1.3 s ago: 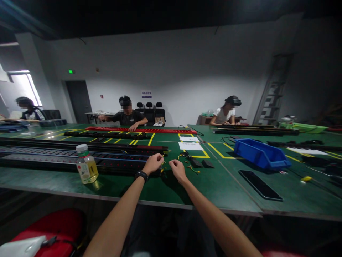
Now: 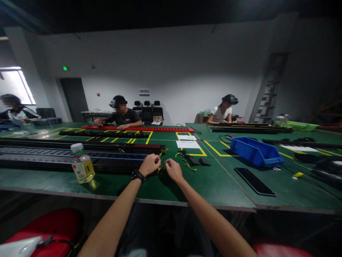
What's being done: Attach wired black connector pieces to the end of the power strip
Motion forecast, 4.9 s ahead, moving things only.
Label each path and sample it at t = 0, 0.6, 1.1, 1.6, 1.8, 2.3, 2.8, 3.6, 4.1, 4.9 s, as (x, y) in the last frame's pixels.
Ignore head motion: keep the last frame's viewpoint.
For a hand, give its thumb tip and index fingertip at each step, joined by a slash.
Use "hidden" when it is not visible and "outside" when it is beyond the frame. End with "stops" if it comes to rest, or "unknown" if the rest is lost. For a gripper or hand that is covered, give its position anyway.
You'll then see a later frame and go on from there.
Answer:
left hand: (159, 161)/(159, 164) (159, 163)/(161, 165) (163, 166)/(161, 168) stops

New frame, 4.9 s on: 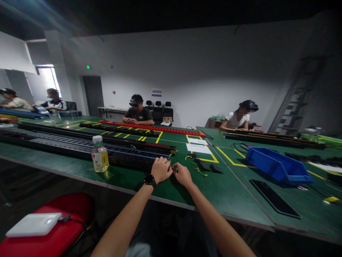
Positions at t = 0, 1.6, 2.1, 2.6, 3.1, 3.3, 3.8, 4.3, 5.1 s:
black connector piece with yellow-green wire: (197, 161) (197, 161) (197, 161) (196, 160) (194, 160) (182, 156) (176, 163) (176, 166) (176, 169)

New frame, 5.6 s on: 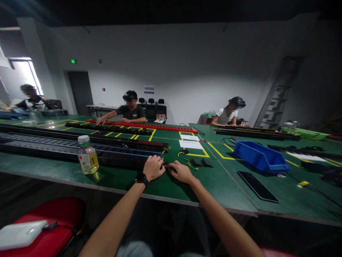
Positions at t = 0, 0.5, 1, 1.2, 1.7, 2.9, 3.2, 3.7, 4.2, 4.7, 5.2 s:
right hand: (171, 171)/(168, 167) (171, 170)/(169, 167) (171, 170)/(170, 167) (171, 171)/(169, 167) (171, 170)/(170, 167) (171, 170)/(170, 169) (171, 170)/(170, 169) (171, 170)/(170, 169) (171, 170)/(170, 169) (171, 170)/(170, 169) (185, 160)/(187, 159)

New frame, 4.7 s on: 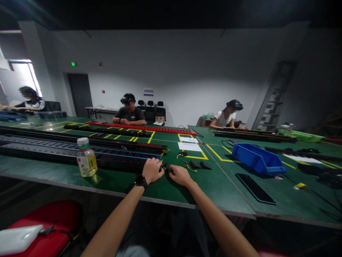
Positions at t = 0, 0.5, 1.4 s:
right hand: (170, 173)/(169, 171) (185, 163)/(186, 161) (186, 166)/(183, 165)

